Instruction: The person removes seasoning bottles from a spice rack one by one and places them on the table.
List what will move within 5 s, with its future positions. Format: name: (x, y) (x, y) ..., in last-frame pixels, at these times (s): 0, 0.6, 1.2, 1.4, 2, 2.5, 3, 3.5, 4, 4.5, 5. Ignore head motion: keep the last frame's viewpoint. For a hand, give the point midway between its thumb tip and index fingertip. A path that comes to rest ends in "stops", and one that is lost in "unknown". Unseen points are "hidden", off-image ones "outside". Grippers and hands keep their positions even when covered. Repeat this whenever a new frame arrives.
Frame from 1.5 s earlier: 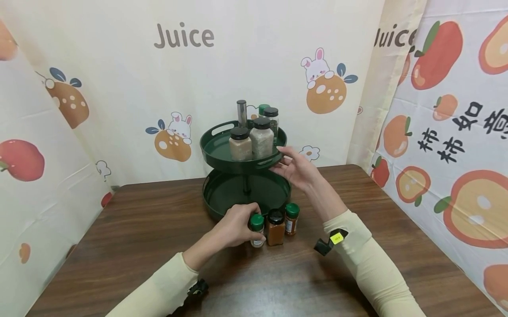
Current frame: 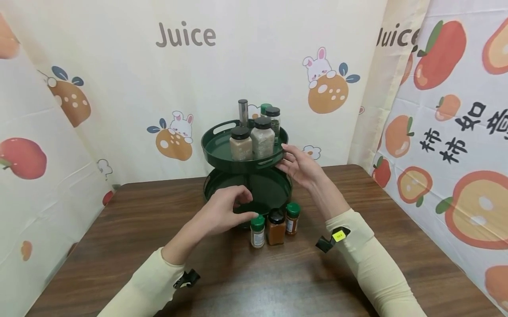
black-lidded jar of beige powder: (241, 144) (241, 144) (241, 144) (241, 144) (240, 144) (241, 143) (242, 143) (242, 143) (235, 135) (230, 130) (234, 148)
left hand: (254, 210) (239, 177) (232, 143) (235, 137) (242, 135) (246, 136) (247, 136) (247, 136) (238, 123) (232, 119) (238, 138)

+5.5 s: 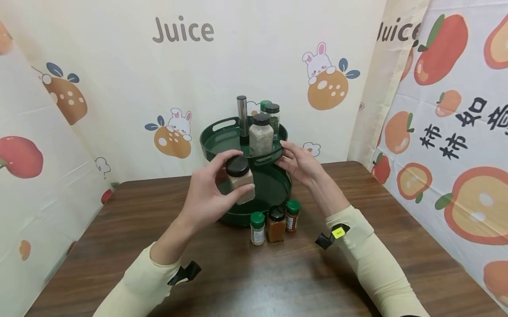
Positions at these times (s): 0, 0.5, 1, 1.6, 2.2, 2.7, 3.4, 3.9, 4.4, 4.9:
black-lidded jar of beige powder: (240, 180) (239, 203) (237, 216) (238, 226) (240, 229) stops
left hand: (247, 172) (246, 197) (242, 214) (245, 223) (247, 227) (246, 227) stops

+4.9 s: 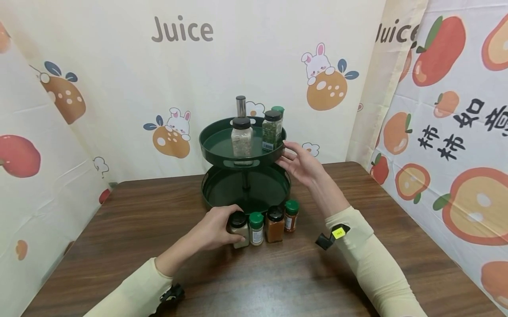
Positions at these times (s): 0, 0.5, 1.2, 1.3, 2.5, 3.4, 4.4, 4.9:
black-lidded jar of off-white seasoning: (242, 138) (242, 138) (242, 138) (242, 138) (242, 138) (242, 138) (227, 136) (229, 135)
right hand: (287, 140) (278, 145) stops

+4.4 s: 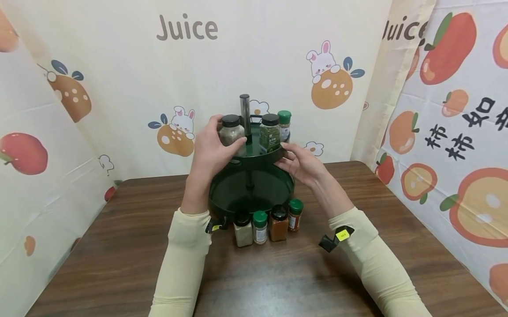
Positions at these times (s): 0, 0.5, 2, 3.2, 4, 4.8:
black-lidded jar of off-white seasoning: (232, 135) (233, 135) (241, 132) (293, 219) (299, 246) (298, 248)
left hand: (235, 127) (236, 130) (244, 123) (301, 215) (307, 244) (305, 248)

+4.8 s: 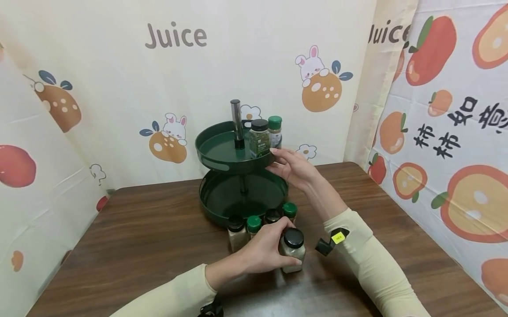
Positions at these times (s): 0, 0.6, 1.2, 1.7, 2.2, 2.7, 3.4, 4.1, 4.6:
left hand: (299, 251) (298, 252) (298, 251) (298, 252) (298, 252) (298, 251) (301, 237) (272, 182) (239, 150)
right hand: (271, 148) (279, 142) (266, 152) (277, 146) stops

